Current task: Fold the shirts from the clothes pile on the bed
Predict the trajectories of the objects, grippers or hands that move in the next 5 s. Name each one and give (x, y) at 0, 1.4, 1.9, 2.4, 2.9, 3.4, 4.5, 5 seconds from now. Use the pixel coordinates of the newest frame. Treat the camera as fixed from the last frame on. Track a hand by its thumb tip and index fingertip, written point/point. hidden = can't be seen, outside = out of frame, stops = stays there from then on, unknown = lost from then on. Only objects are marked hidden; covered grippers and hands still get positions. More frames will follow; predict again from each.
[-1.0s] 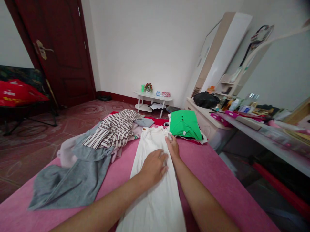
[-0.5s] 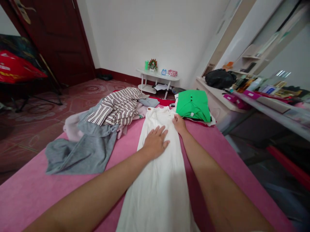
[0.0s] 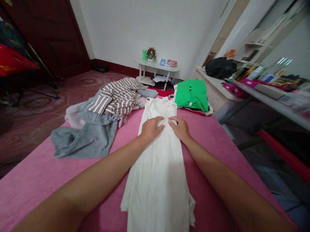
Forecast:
white buttoned shirt: (159, 151) (159, 149) (159, 149) (160, 141) (161, 135) (162, 135) (159, 144) (159, 142)
left hand: (164, 126)/(164, 119) (157, 124)/(162, 118) (129, 169)/(150, 161) unknown
right hand: (170, 122)/(169, 119) (171, 131)/(168, 123) (182, 174)/(171, 162) unknown

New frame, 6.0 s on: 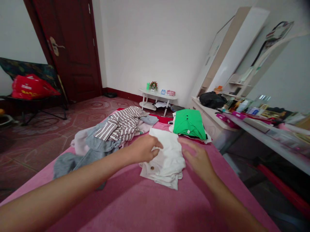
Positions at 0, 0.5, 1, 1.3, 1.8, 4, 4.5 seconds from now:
white buttoned shirt: (164, 158) (162, 157) (162, 157) (162, 157) (161, 157) hidden (190, 122)
left hand: (156, 150)/(163, 149) (163, 150)/(164, 139) (163, 151)/(161, 140) (159, 154)/(156, 142) (150, 153)/(144, 148) (166, 156)/(167, 162) (167, 157)/(166, 163)
right hand: (185, 151)/(177, 141) (161, 144)/(165, 138) (168, 147)/(172, 141) (173, 151)/(175, 145) (175, 151)/(184, 148) unknown

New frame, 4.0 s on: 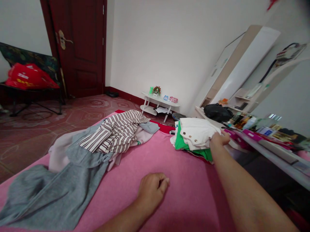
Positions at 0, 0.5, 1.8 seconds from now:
left hand: (167, 180)/(167, 189) (167, 182)/(166, 190) (110, 134)/(107, 127)

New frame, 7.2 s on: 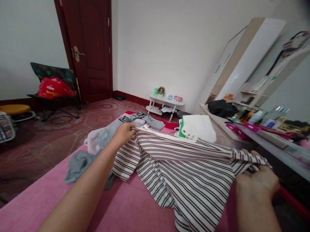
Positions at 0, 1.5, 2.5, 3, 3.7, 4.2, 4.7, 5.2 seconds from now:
brown and white striped shirt: (186, 171) (172, 181) (163, 177) (157, 187) (159, 176) (163, 179) (156, 186) (156, 186)
left hand: (138, 131)/(139, 131) (136, 112)/(134, 104) (125, 188)/(127, 195) (119, 217)/(123, 210) (152, 139)/(155, 130) (157, 129)/(159, 124) (154, 175)/(159, 161) (108, 212)/(124, 194)

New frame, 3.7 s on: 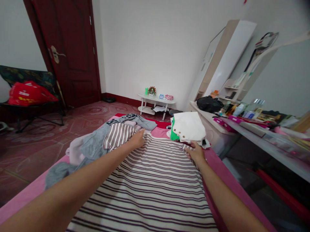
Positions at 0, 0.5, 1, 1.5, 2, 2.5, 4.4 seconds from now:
brown and white striped shirt: (153, 177) (156, 180) (148, 189) (148, 189) (148, 189) (141, 176) (158, 177)
left hand: (144, 140)/(146, 130) (148, 129)/(150, 124) (147, 178)/(151, 162) (95, 228)/(113, 204) (118, 133)/(110, 140) (121, 122)/(119, 123) unknown
right hand: (185, 147)/(190, 141) (184, 137)/(184, 135) (184, 166)/(179, 156) (207, 218)/(198, 204) (161, 189)/(156, 188) (156, 175)/(153, 179) (158, 143)/(158, 138)

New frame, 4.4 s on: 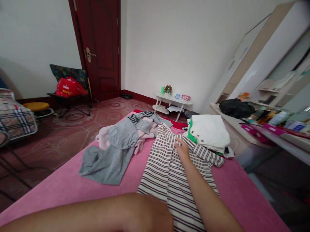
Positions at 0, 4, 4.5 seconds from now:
brown and white striped shirt: (172, 177) (167, 175) (167, 174)
right hand: (175, 143)/(175, 139) (186, 134)/(185, 132) (182, 139)/(183, 137)

